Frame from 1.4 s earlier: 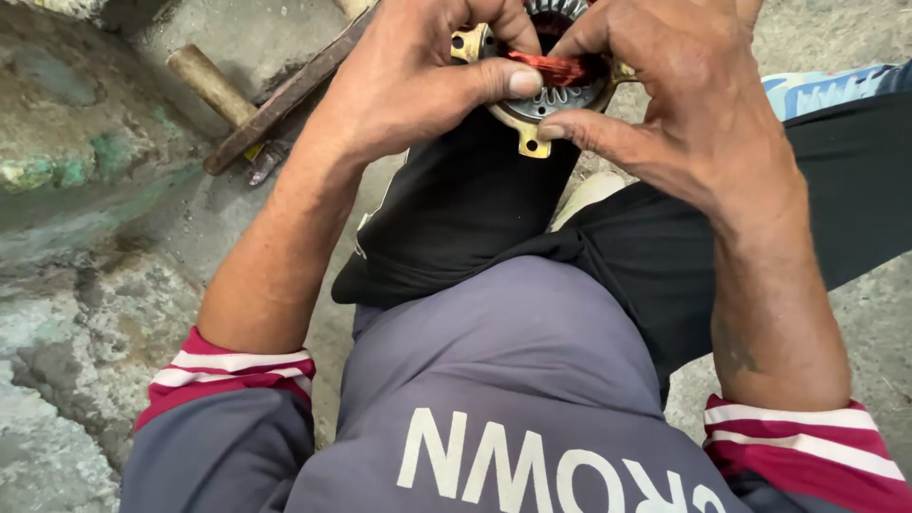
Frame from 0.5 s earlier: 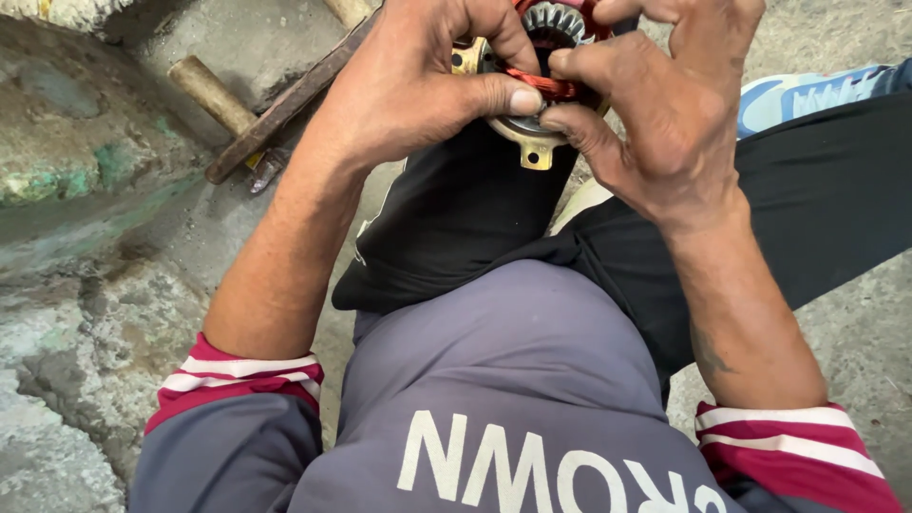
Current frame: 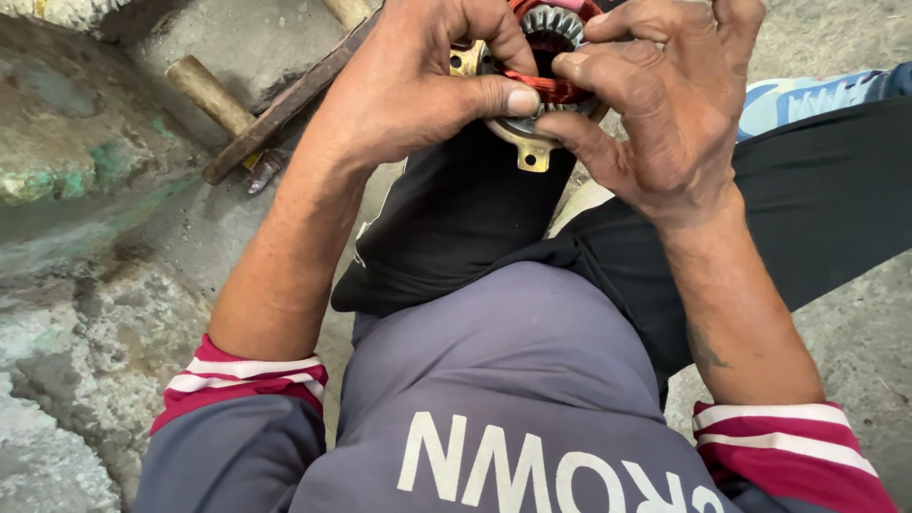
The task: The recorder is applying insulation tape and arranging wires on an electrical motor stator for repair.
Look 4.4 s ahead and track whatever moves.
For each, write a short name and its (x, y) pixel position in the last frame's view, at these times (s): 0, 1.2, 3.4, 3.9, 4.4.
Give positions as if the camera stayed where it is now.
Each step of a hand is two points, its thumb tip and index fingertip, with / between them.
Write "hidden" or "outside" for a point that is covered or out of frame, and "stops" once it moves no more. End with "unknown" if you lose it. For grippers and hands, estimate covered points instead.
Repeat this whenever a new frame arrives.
motor stator with copper windings: (546, 68) (553, 80) hidden hidden (544, 144)
pink tape roll: hidden hidden hidden (614, 412) (639, 445)
left hand: (532, 105)/(522, 84) (531, 141)/(509, 118) unknown
right hand: (542, 123)/(583, 65) (557, 127)/(560, 128) (646, 355)/(663, 353) (588, 424)/(608, 427) (642, 453)/(657, 461)

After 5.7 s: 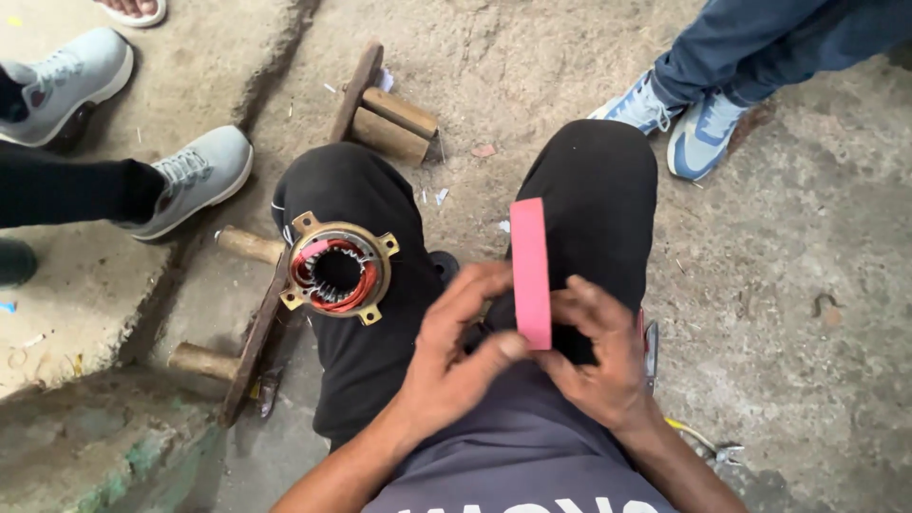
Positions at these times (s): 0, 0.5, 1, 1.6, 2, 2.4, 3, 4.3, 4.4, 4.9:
pink tape roll: (530, 275) (531, 288) (512, 291) (528, 302) (501, 315) (498, 334) (504, 348) (544, 322) (551, 322) (579, 333)
left hand: (529, 344)/(525, 280) (518, 377)/(517, 330) (513, 372)/(508, 285) (474, 330)/(466, 299) (503, 337)/(497, 324) (506, 343)/(489, 343) (508, 363)/(495, 354) (554, 402)/(531, 361) (556, 406)/(533, 360) (600, 404)/(595, 342)
right hand: (533, 349)/(578, 282) (521, 369)/(552, 221) (487, 362)/(536, 232) (533, 337)/(571, 309) (538, 334)/(559, 301) (538, 303)/(541, 300) (541, 321)/(558, 317) (603, 282)/(617, 282) (604, 291)/(623, 290) (593, 345)/(616, 336)

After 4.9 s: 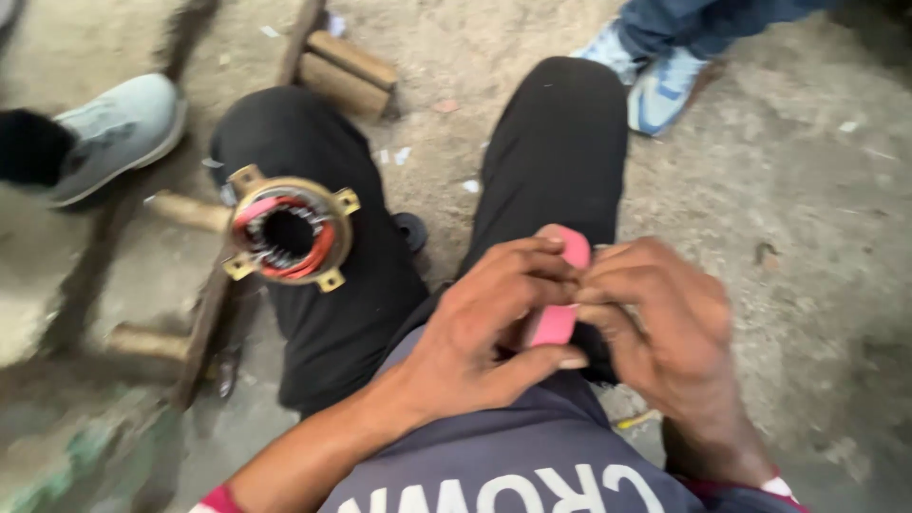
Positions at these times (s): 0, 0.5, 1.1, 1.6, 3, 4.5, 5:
pink tape roll: (554, 288) (503, 305) (522, 316) (513, 333) (520, 332) (643, 334) (643, 334)
metal scissors: hidden (671, 317) (601, 324) (659, 301) (676, 341) (640, 303) (640, 303)
short strip of pink tape: hidden hidden hidden hidden hidden (537, 294) (471, 296)
left hand: (577, 359)/(571, 296) (552, 297)/(537, 301) (560, 302)/(545, 315) (555, 313)/(539, 317) (571, 324)/(559, 323) (537, 298)/(509, 318) (464, 323)/(445, 319)
right hand: (569, 300)/(592, 288) (696, 263)/(702, 245) (589, 368)/(608, 356) (610, 345)/(619, 331) (680, 366)/(720, 336) (649, 296)/(675, 276) (485, 291)/(487, 290)

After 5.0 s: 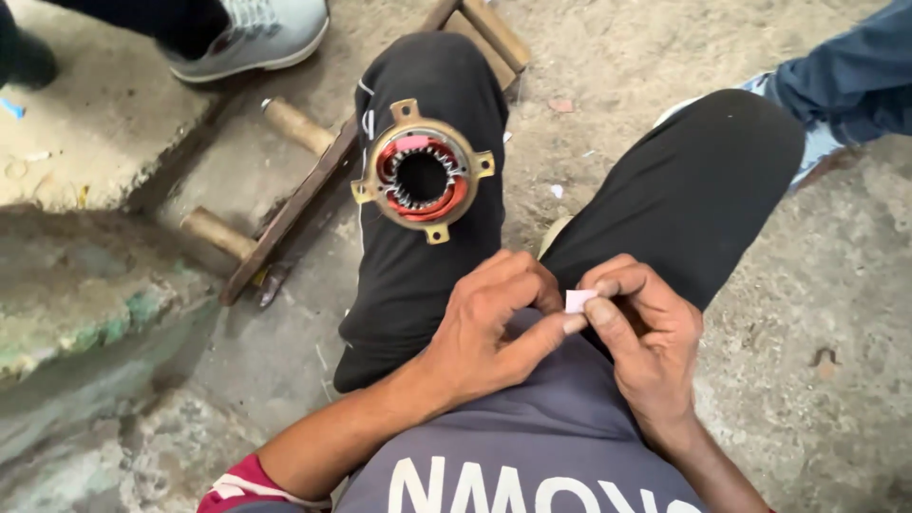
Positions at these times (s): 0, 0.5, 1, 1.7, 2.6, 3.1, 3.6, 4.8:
motor stator with copper windings: (422, 172) (422, 172) (422, 172) (415, 174) (448, 179) (457, 181) (419, 184) (405, 191)
short strip of pink tape: (580, 301) (513, 313) (504, 263) (480, 192) (480, 213) (478, 210) (449, 222) (443, 223)
left hand: (572, 325)/(550, 314) (501, 308)/(498, 309) (434, 251)/(344, 89) (456, 224)/(354, 137) (441, 240)/(359, 161) (431, 213)/(421, 182) (406, 199)/(410, 182) (409, 216)/(406, 207)
right hand: (591, 300)/(593, 299) (525, 307)/(523, 292) (511, 266)/(511, 260) (495, 199)/(491, 194) (485, 215)/(499, 217) (488, 215)/(500, 217) (464, 223)/(477, 222) (451, 237)/(462, 234)

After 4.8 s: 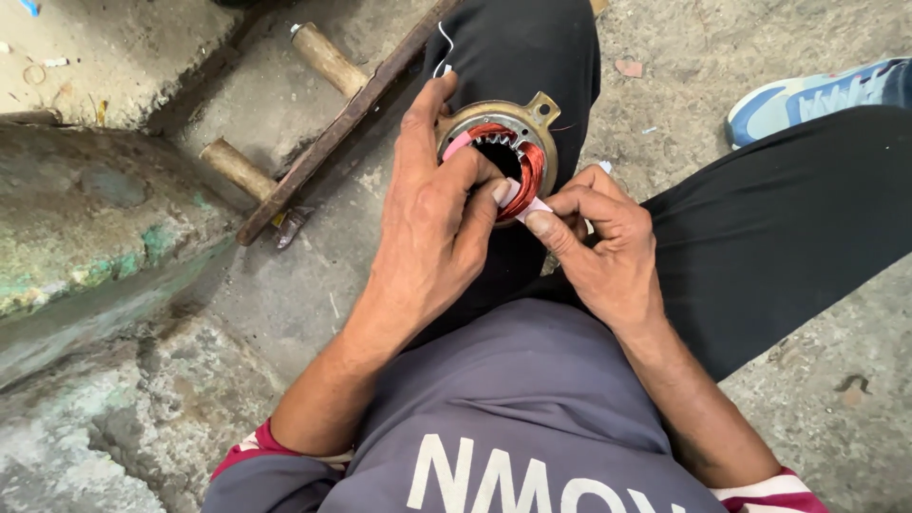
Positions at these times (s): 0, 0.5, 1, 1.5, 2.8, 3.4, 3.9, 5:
motor stator with copper windings: (493, 160) (489, 162) (485, 163) (482, 165) (462, 171) (465, 174) stops
short strip of pink tape: (524, 202) (525, 207) (523, 209) (510, 211) (501, 213) (504, 220) (495, 221) hidden
left hand: (491, 190)/(491, 179) (493, 198)/(489, 193) (518, 217)/(506, 203) (477, 220)/(472, 204) (484, 232)/(489, 219) (485, 238)/(473, 235) (483, 246)/(482, 233) (489, 238)/(478, 234)
right hand: (528, 218)/(537, 215) (524, 221)/(528, 212) (519, 222)/(524, 208) (515, 227)/(520, 213) (505, 233)/(516, 229) (529, 221)/(540, 208) (510, 222)/(502, 221) (489, 211)/(469, 196)

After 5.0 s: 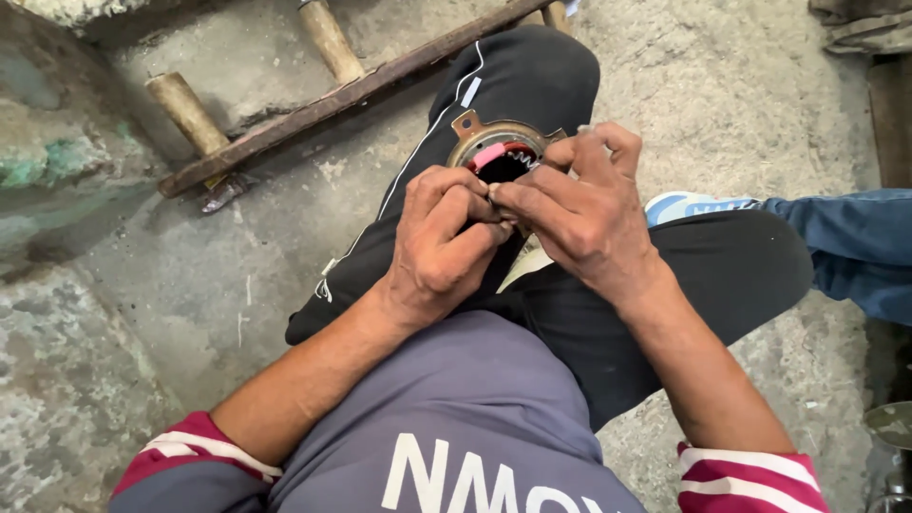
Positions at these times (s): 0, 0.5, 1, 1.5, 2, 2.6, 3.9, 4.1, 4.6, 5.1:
motor stator with copper windings: (504, 171) (505, 172) (505, 177) (502, 179) (497, 173) (497, 169) (507, 275) (501, 265) (504, 263) (493, 255)
short strip of pink tape: hidden (514, 213) (514, 224) (518, 222) (516, 215) (514, 206) (553, 286) (549, 273) hidden hidden
left hand: (503, 231)/(501, 224) (505, 230)/(504, 224) (500, 236)/(500, 228) (514, 234)/(502, 209) (513, 228)/(496, 197) (513, 235)/(493, 185) (536, 288)/(547, 153) (536, 256)/(520, 133) (525, 256)/(506, 145) (515, 247)/(500, 154)
right hand: (509, 207)/(501, 186) (537, 213)/(519, 203) (541, 226)/(520, 206) (539, 227)/(526, 206) (531, 211)/(530, 193) (536, 225)/(530, 142) (551, 276)/(520, 234) (538, 255)/(532, 226) (553, 258)/(557, 209) (546, 229)/(550, 219)

